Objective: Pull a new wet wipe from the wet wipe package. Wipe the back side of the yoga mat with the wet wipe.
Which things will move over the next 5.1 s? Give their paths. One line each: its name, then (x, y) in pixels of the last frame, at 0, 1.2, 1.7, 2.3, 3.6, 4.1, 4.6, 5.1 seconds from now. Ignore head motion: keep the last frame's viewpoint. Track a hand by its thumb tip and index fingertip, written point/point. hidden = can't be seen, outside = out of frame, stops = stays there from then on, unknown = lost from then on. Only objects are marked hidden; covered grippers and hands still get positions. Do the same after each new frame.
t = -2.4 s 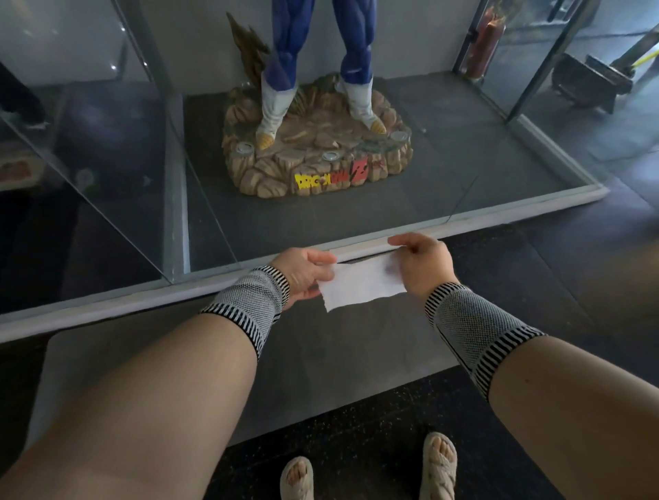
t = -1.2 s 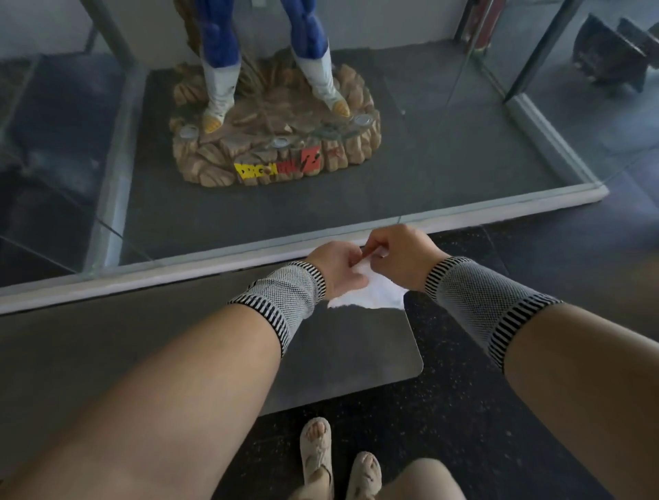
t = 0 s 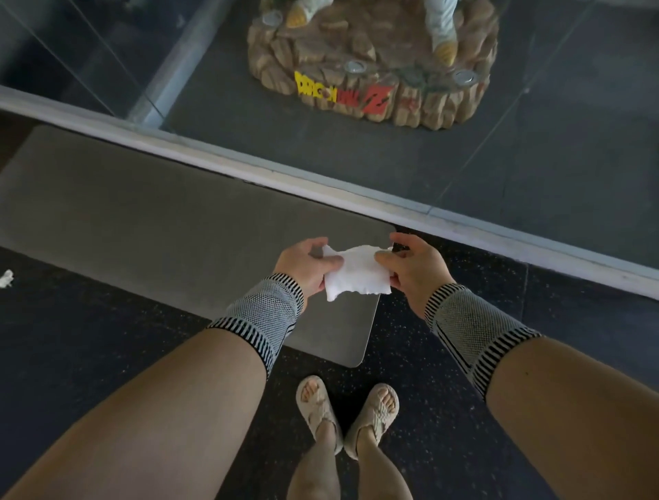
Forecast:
white wet wipe: (357, 271) (322, 271) (323, 262) (357, 271) (366, 267) (377, 257) (370, 260) (380, 237)
left hand: (341, 261)/(329, 240) (309, 268)/(297, 273) (317, 244)/(321, 256) (355, 270)/(353, 274) (357, 286)/(350, 267) (361, 286)/(359, 264) (365, 282)/(360, 258) (374, 275)/(359, 255)
right hand: (378, 254)/(390, 234) (338, 264)/(342, 257) (301, 271)/(313, 262) (360, 272)/(357, 271) (371, 269)/(367, 266) (383, 262)/(378, 259) (380, 264)/(374, 261) (379, 244)/(383, 231)

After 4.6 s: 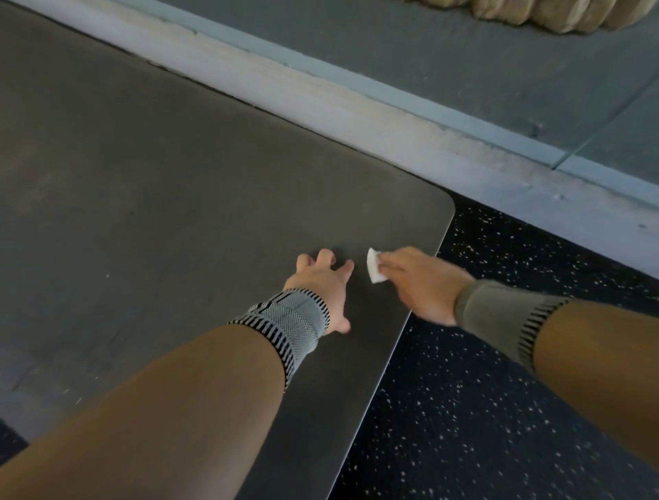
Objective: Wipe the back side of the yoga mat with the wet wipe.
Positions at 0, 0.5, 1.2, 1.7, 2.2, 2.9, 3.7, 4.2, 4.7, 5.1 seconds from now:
white wet wipe: (375, 266) (412, 213) (411, 202) (426, 194) (424, 190) (394, 213) (395, 217) (398, 234) (376, 293) (360, 288)
left hand: (349, 325)/(349, 257) (378, 310)/(349, 250) (379, 310)/(364, 242) (377, 312)/(362, 244) (378, 312)/(364, 244) (377, 309)/(364, 242) (378, 310)/(363, 241) (369, 326)/(362, 256) (328, 348)/(340, 283) (321, 367)/(338, 287)
right hand: (399, 281)/(385, 272) (406, 229)/(422, 201) (421, 224)/(408, 210) (432, 200)/(435, 192) (436, 196)/(429, 184) (410, 209)/(400, 206) (408, 219)/(401, 217) (414, 245)/(401, 238) (388, 297)/(382, 297) (377, 290)/(363, 288)

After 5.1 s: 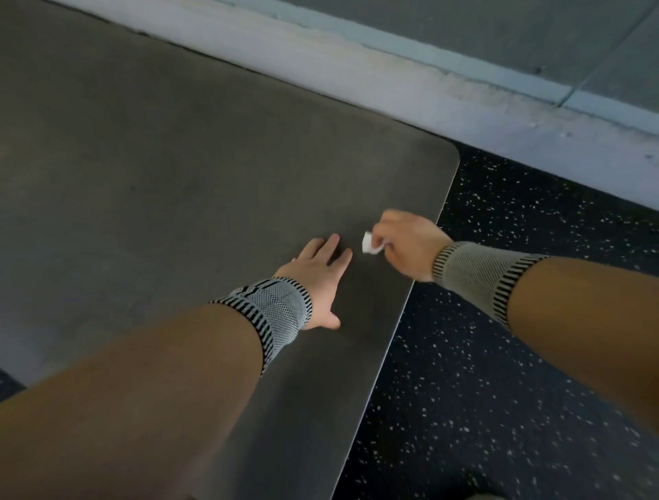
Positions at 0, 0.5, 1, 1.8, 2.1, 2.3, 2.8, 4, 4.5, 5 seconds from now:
white wet wipe: (370, 243) (401, 219) (369, 297) (339, 302) (366, 275) (355, 288) (334, 333) (318, 389) (288, 442) outside
left hand: (338, 321)/(348, 244) (340, 320)/(349, 244) (341, 320)/(347, 252) (335, 313)/(346, 252) (328, 316)/(335, 262) (314, 323)/(324, 264) (294, 353)/(315, 302) (272, 441)/(308, 378) (250, 466)/(290, 393) (236, 476)/(283, 402)
right hand: (387, 244)/(373, 243) (415, 227)/(404, 224) (384, 303)/(369, 297) (354, 309)/(344, 308) (378, 286)/(369, 278) (374, 297)/(361, 287) (347, 343)/(337, 333) (330, 402)/(320, 382) (298, 459)/(284, 438) outside

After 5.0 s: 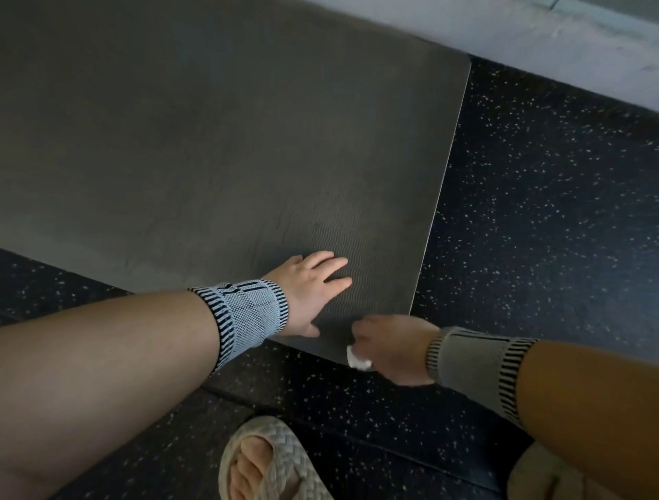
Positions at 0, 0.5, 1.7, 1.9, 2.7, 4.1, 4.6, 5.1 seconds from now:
white wet wipe: (356, 359) (367, 319) (304, 346) (322, 264) (337, 329) (319, 226) (303, 251) (319, 234)
left hand: (322, 331)/(351, 271) (310, 327)/(341, 267) (286, 307)/(310, 246) (282, 307)/(302, 246) (278, 307)/(301, 244) (261, 272)/(283, 239) (288, 265)/(296, 226) (301, 241)/(308, 207)
right hand: (370, 353)/(353, 352) (380, 327)/(361, 318) (322, 344)/(305, 340) (340, 278)/(321, 266) (355, 330)/(333, 329) (336, 239)/(317, 228) (325, 261)/(300, 256) (340, 238)/(319, 235)

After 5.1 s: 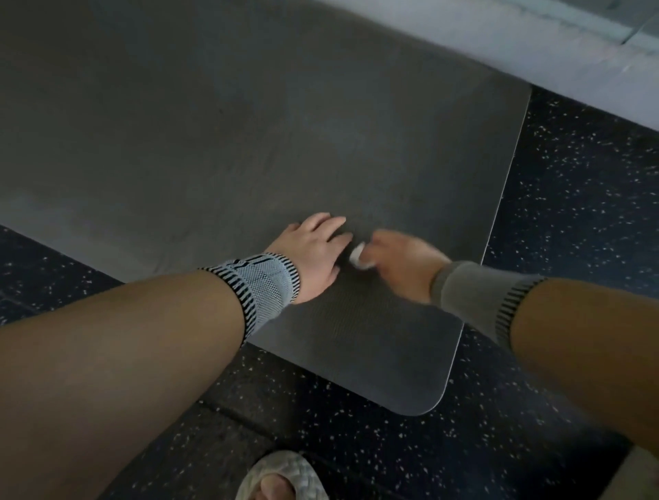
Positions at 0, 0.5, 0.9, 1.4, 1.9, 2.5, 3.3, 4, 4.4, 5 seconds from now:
white wet wipe: (358, 257) (407, 219) (394, 207) (391, 202) (382, 216) (409, 139) (418, 116) (452, 56) (446, 100) (442, 87)
left hand: (339, 262)/(349, 227) (348, 241)/(352, 210) (348, 226)/(354, 203) (343, 219)/(354, 203) (351, 196)/(356, 158) (388, 178)/(364, 152) (414, 151)/(379, 123) (416, 152)/(382, 117) (415, 152)/(382, 114) (403, 151)/(388, 116)
right hand: (380, 263)/(358, 257) (422, 230)/(408, 221) (428, 202)/(399, 208) (416, 207)/(389, 206) (402, 222)/(387, 225) (428, 152)/(408, 144) (436, 125)/(416, 116) (465, 72)/(451, 56) (456, 106)/(447, 102) (453, 98)/(440, 92)

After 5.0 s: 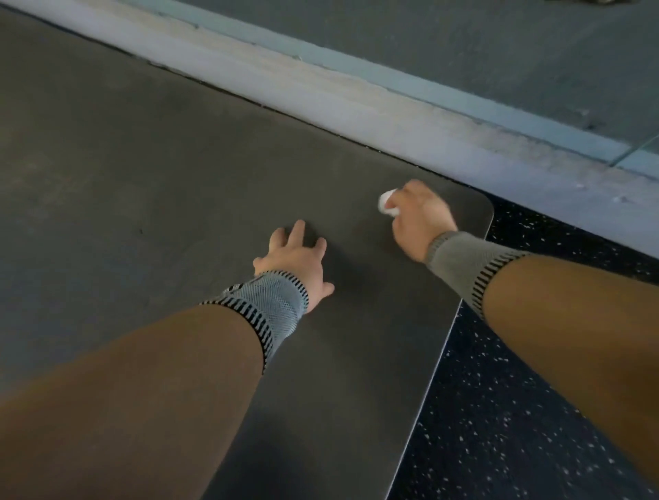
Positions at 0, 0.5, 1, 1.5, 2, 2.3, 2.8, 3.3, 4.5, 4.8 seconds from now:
white wet wipe: (386, 203) (332, 222) (332, 203) (357, 158) (300, 182) (331, 155) (285, 203) (332, 166) (297, 306) (314, 295)
left hand: (333, 281)/(322, 234) (311, 290)/(303, 229) (313, 293)/(300, 230) (312, 292)/(299, 230) (313, 293)/(300, 230) (311, 293)/(282, 226) (312, 290)/(275, 224) (311, 290)/(273, 224) (250, 345)/(235, 273) (249, 345)/(232, 273)
right hand: (399, 216)/(385, 207) (352, 232)/(337, 228) (352, 209)/(336, 202) (365, 168)/(361, 153) (318, 189)/(300, 184) (344, 171)/(332, 158) (301, 199)/(286, 194) (343, 174)/(333, 162) (314, 317)/(291, 305) (326, 307)/(311, 290)

